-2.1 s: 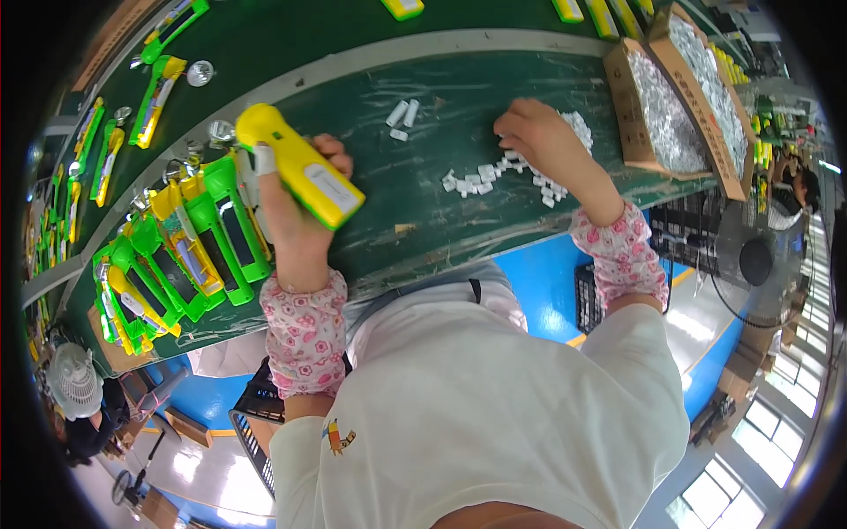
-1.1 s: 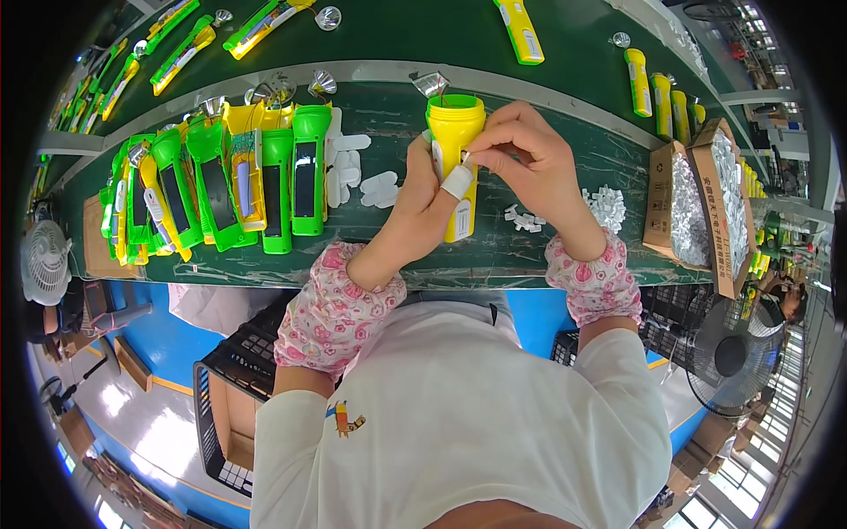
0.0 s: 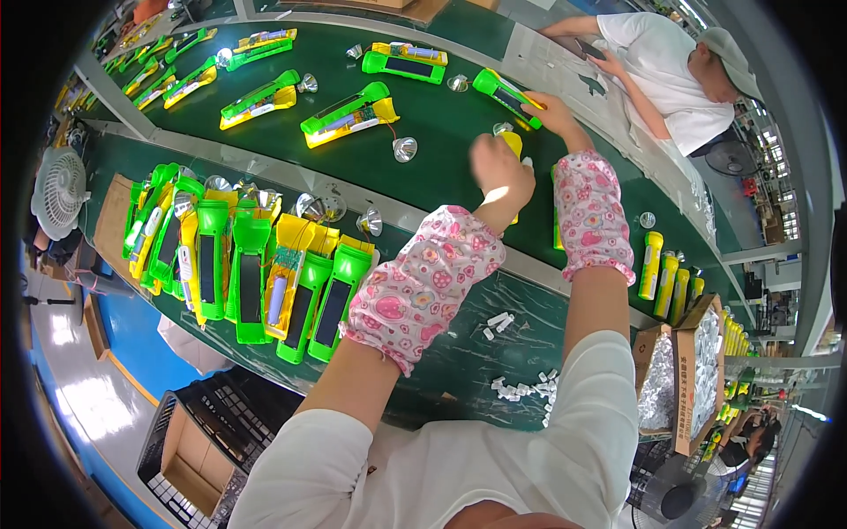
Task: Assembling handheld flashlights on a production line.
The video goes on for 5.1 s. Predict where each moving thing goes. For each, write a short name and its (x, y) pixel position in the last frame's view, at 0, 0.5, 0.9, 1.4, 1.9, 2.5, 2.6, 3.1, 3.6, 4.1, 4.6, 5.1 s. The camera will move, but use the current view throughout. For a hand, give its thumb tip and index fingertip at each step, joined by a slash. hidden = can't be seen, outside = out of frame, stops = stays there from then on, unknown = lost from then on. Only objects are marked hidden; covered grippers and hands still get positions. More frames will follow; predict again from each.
yellow and green flashlight: (508, 99) (474, 191) (365, 281) (409, 329) (424, 341) (440, 333) (439, 333) (422, 322) (432, 324) (389, 303) (455, 336) (455, 337)
white oval plastic cover: hidden hidden (391, 332) (468, 316) (428, 355) (445, 351) (431, 344) hidden hidden hidden hidden hidden
small white switch button: hidden hidden hidden hidden hidden hidden hidden hidden hidden (539, 371) (514, 354) (464, 339)
left hand: (521, 164)/(500, 141) (443, 159)/(474, 161) (320, 240)/(379, 240) (368, 302)/(424, 284) (408, 352)/(418, 303) (440, 360)/(426, 312) (417, 344)/(423, 311) (408, 307)/(427, 286) (411, 287)/(431, 269) (380, 278)/(402, 284) (454, 329)/(468, 310) (457, 353)/(451, 313)
right hand: (522, 108)/(521, 96) (541, 199)/(511, 189) (400, 333)/(397, 318) (474, 327)/(483, 292) (439, 370)/(438, 349) (450, 368)/(466, 353) (463, 371)/(504, 331) (467, 371)/(461, 334) (443, 380)/(445, 348) (543, 375)/(545, 366) (516, 360)/(518, 348) (466, 344)/(481, 326)

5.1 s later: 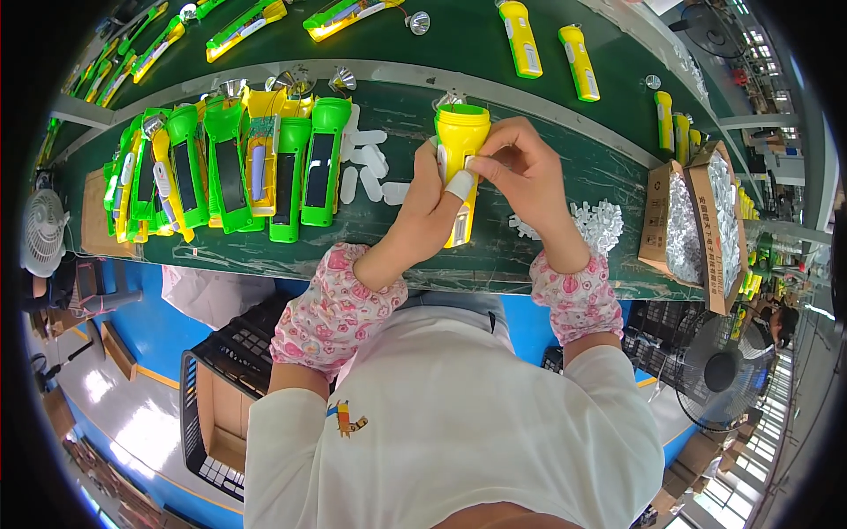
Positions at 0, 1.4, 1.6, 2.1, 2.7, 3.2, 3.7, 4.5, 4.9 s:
yellow and green flashlight: (461, 172) (512, 41) stops
yellow and green flashlight: (351, 15) (385, 14) (365, 40) (369, 153) (443, 140) (429, 139) (419, 127) (423, 134) (416, 135)
white oval plastic cover: (417, 181) (417, 181) (417, 181) (444, 167) (464, 128) (441, 143) hidden hidden hidden
left hand: (465, 180)/(450, 141) (382, 28)/(365, 8) (364, 21)/(368, 12) (334, 123)/(402, 131) (392, 115)/(445, 98) (419, 154)/(413, 112) (384, 111)/(405, 101) (403, 113)/(421, 103) (406, 118)/(438, 113)
right hand: (473, 167)/(485, 143) (430, 20)/(441, 7) (417, 35)/(420, 16) (457, 185)/(453, 171) (467, 137)/(467, 113) (446, 153)/(439, 129) (466, 156)/(465, 110) (473, 156)/(461, 119) (446, 177)/(445, 125)

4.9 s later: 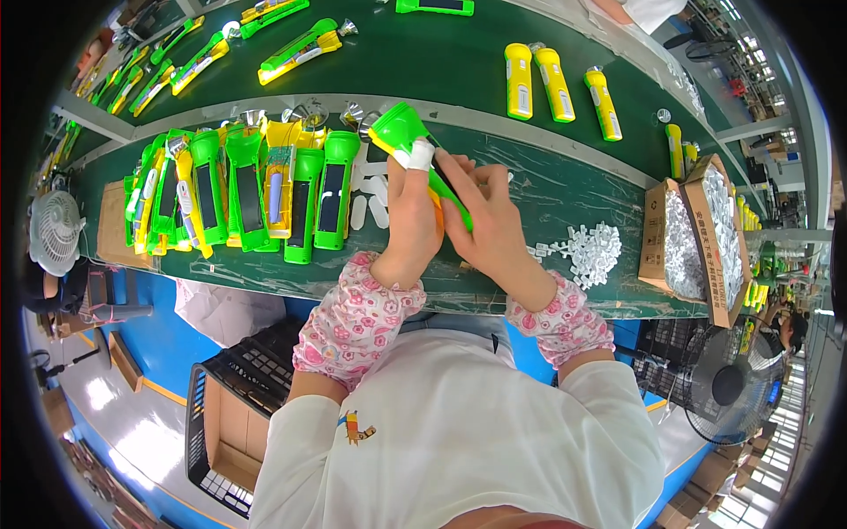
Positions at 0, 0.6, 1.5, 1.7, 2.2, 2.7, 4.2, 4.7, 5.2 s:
yellow and green flashlight: (421, 167) (398, 179) (448, 200) (486, 198) (460, 198) (470, 187) (474, 60) stops
yellow and green flashlight: (434, 5) (434, 5) (434, 5) (434, 5) (434, 5) (434, 5) (451, 70) (334, 134) (428, 166)
small white switch button: hidden hidden (534, 210) (521, 205) (472, 187) (478, 181) hidden hidden hidden
white oval plastic cover: hidden hidden hidden hidden hidden hidden hidden (406, 214) (432, 165)
left hand: (412, 150)/(440, 146) (386, 139)/(406, 148) (440, 179)/(454, 164) (480, 183)/(489, 169) (459, 198)/(458, 163) (471, 198)/(460, 157) (439, 62)/(461, 64) (308, 121)/(339, 103) (384, 149)/(428, 125)
right hand: (448, 205)/(446, 157) (514, 236)/(520, 204) (533, 218)/(543, 208) (541, 192)/(549, 189) (483, 191)/(480, 176) (481, 184)/(498, 140) (472, 90)/(483, 65) (411, 227)/(413, 211) (449, 162)/(434, 151)

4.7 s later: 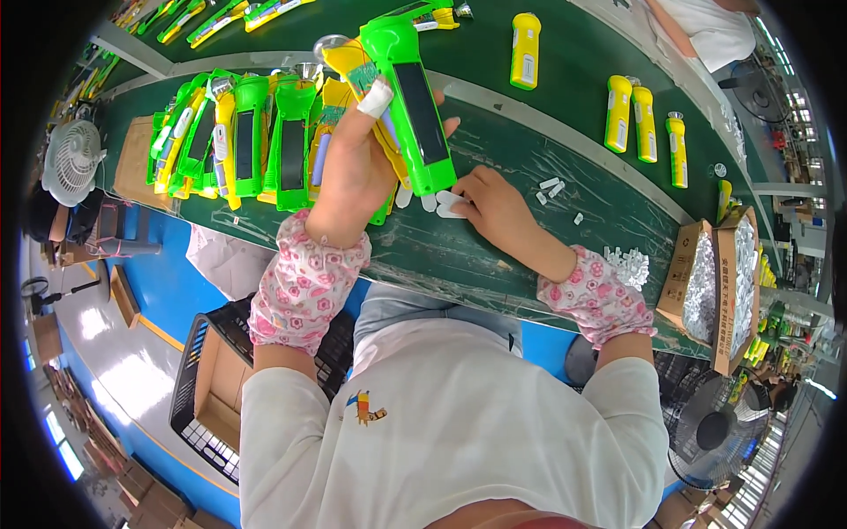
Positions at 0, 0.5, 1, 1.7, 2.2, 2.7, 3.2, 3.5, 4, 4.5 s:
yellow and green flashlight: (400, 106) (495, 161) (519, 184) (488, 155) (489, 152) (503, 166) (515, 178) (522, 183) (514, 189) (541, 141)
white oval plastic cover: (451, 201) (505, 163) (521, 178) hidden hidden hidden hidden hidden hidden hidden
small white switch button: hidden hidden hidden hidden hidden hidden (572, 207) (527, 177) (511, 176) hidden
left hand: (380, 87)/(413, 76) (457, 135)/(501, 119) (511, 174)/(519, 152) (461, 134)/(475, 122) (460, 134)/(488, 139) (454, 138)/(482, 143) (492, 153)/(509, 153) (506, 177)/(509, 153) (505, 193)/(502, 159) (531, 117)/(536, 115)
right hand: (454, 215)/(459, 199) (522, 164)/(511, 150) (522, 190)/(536, 148) (530, 190)/(520, 158) (492, 207)/(506, 155) (490, 232)/(495, 189) (573, 213)/(574, 203) (533, 185)/(539, 176) (518, 176)/(540, 152) (514, 194)/(537, 128)

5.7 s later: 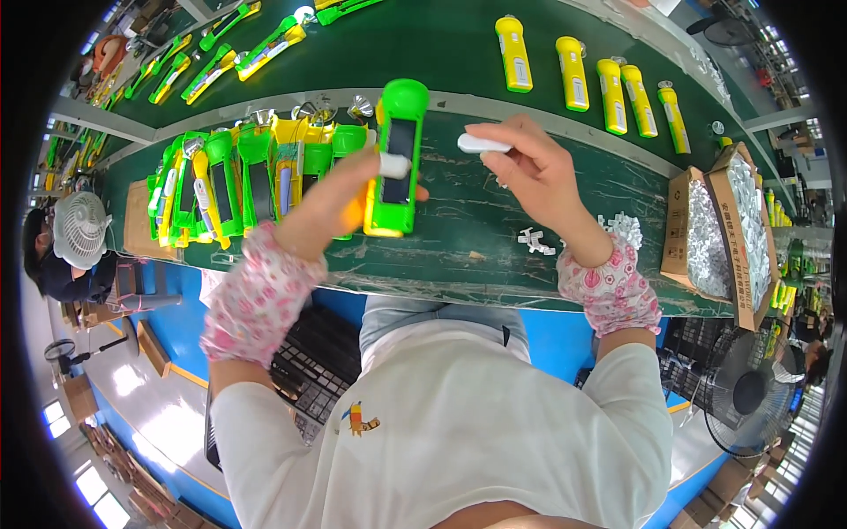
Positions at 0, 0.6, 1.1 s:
yellow and green flashlight: (394, 159) (448, 157) (433, 155)
white oval plastic cover: (483, 143) (464, 156) (437, 165)
left hand: (401, 159)/(413, 155) (409, 142)/(458, 129) (426, 163)/(435, 132)
right hand: (490, 158)/(477, 135) (471, 164)/(474, 140) (456, 180)/(442, 148)

